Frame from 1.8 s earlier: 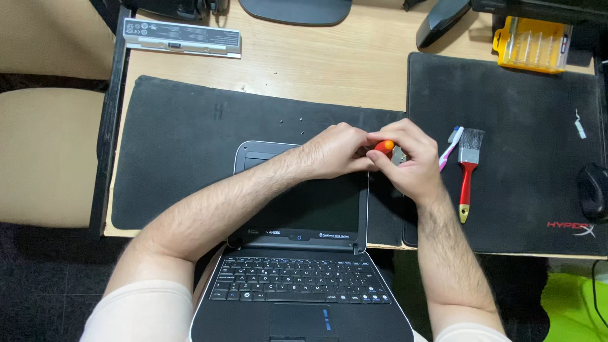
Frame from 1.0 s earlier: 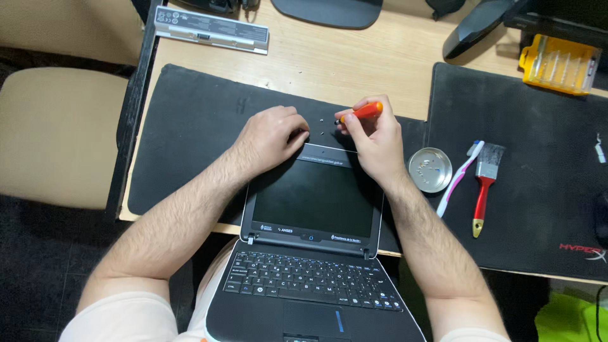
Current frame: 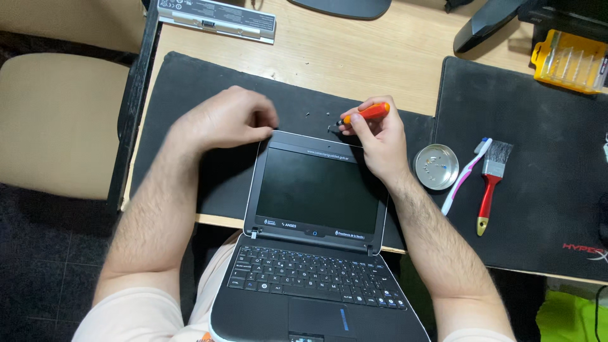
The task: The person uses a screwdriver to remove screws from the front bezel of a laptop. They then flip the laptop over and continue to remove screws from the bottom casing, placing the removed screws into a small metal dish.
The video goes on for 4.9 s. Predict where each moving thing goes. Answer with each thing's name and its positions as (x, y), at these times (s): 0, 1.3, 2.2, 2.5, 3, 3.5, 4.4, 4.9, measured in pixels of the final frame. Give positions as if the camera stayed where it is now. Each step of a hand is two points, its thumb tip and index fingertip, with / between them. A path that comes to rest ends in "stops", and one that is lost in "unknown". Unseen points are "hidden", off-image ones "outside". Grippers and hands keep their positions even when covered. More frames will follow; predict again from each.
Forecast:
red and orange screwdriver: (364, 115) (363, 127) (363, 131) (361, 132) (361, 131) (366, 128) stops
tiny metal screw: (329, 129) (326, 137) (326, 138) (328, 139) (328, 139) (328, 136) (331, 139) (333, 142)
left hand: (268, 132)/(273, 129) (325, 141)/(322, 134) (322, 140)/(323, 136) (323, 141)/(324, 140) (323, 141)/(324, 139) (322, 144)/(326, 135) (316, 134)/(315, 135) (310, 133)/(316, 134)
right hand: (353, 116)/(360, 108) (348, 128)/(357, 120) (347, 132)/(358, 123) (346, 133)/(357, 124) (347, 133)/(356, 124) (353, 130)/(362, 121) stops

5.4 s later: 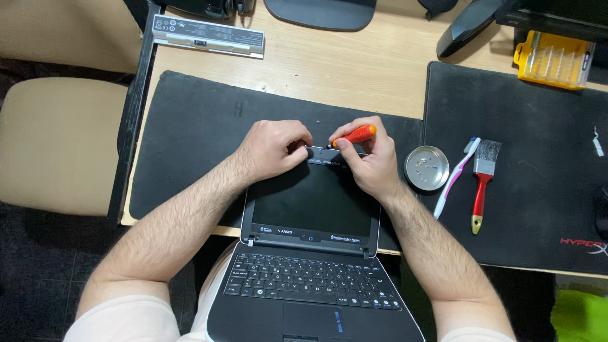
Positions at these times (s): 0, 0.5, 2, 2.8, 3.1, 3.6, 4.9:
red and orange screwdriver: (352, 137) (338, 148) (269, 207) (268, 217) (264, 224) hidden hidden
tiny metal screw: (321, 151) (312, 164) (253, 237) hidden hidden hidden hidden
left hand: (304, 144)/(309, 144) (275, 158)/(288, 143) (245, 236)/(248, 208) (249, 238)/(252, 204) (251, 239)/(254, 202) (248, 238)/(254, 202) (260, 243)/(238, 243)
right hand: (339, 138)/(348, 130) (326, 151)/(334, 143) (258, 218)/(260, 208) (257, 229)/(257, 221) (254, 235)/(254, 230) (254, 247)/(240, 246) (240, 252)/(234, 249)

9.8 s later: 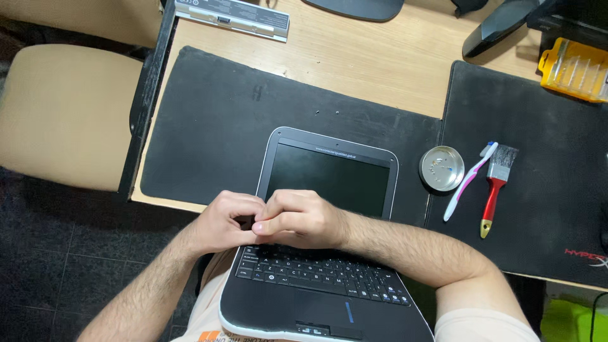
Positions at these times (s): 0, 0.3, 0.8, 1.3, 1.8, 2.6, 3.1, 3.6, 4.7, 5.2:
red and orange screwdriver: hidden hidden hidden hidden hidden hidden hidden hidden (372, 109) (389, 108)
tiny metal screw: (317, 110) (317, 110) (317, 110) (317, 110) (317, 110) (317, 110) (317, 110) (317, 110) hidden (348, 137)
left hand: (276, 232)/(258, 230) (273, 227)/(254, 232) (272, 226)/(252, 231) (274, 227)/(260, 237) (274, 231)/(258, 235) (273, 229)/(256, 237) (274, 232)/(249, 234) (276, 234)/(251, 235) (328, 116)/(327, 115) (343, 136)/(350, 125)
right hand: (257, 234)/(257, 230) (259, 231)/(255, 227) (258, 235)/(248, 229) (259, 234)/(254, 230) (258, 234)/(253, 232) (255, 236)/(249, 233) (257, 238)/(248, 235) (260, 237)/(250, 234) (370, 110)/(390, 82) (391, 107)/(423, 81)

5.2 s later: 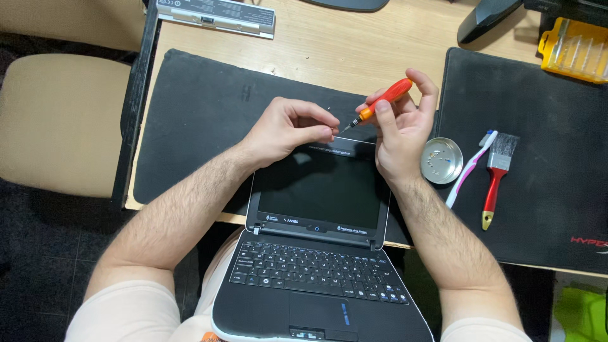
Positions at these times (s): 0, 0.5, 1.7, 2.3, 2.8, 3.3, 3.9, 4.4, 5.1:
red and orange screwdriver: (379, 102) (389, 109) (378, 132) (376, 135) (364, 130) (282, 101) (278, 105) (276, 110) (268, 116)
tiny metal screw: (336, 134) (342, 137) (339, 136) (340, 138) (323, 143) (261, 131) hidden hidden hidden
left hand: (332, 133)/(339, 121) (338, 140)/(342, 132) (339, 141)/(343, 135) (340, 142)/(343, 135) (285, 104)/(291, 96) (254, 131)/(269, 132) (259, 138)/(269, 128) (258, 136)/(269, 129) (271, 133)/(271, 112)
right hand: (381, 100)/(413, 71) (381, 109)/(429, 80) (365, 138)/(417, 123) (358, 139)/(406, 130) (351, 137)/(395, 112) (275, 110)/(287, 75) (274, 117)/(281, 82) (272, 121)/(276, 89) (260, 122)/(256, 100)

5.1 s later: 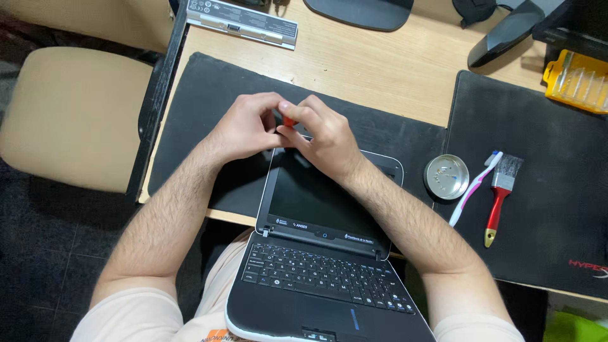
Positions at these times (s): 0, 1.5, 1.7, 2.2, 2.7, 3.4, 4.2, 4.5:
left hand: (289, 138)/(291, 118) (291, 138)/(297, 131) (295, 139)/(300, 131) (296, 141)/(296, 133) (297, 142)/(297, 135) (295, 137)/(290, 130) (296, 141)/(292, 137) (298, 137)/(300, 134)
right hand: (282, 127)/(281, 105) (287, 118)/(285, 108) (278, 126)/(287, 118) (281, 125)/(284, 113) (282, 126)/(289, 112) (278, 126)/(291, 109) (287, 122)/(289, 109) (294, 113)/(280, 106)

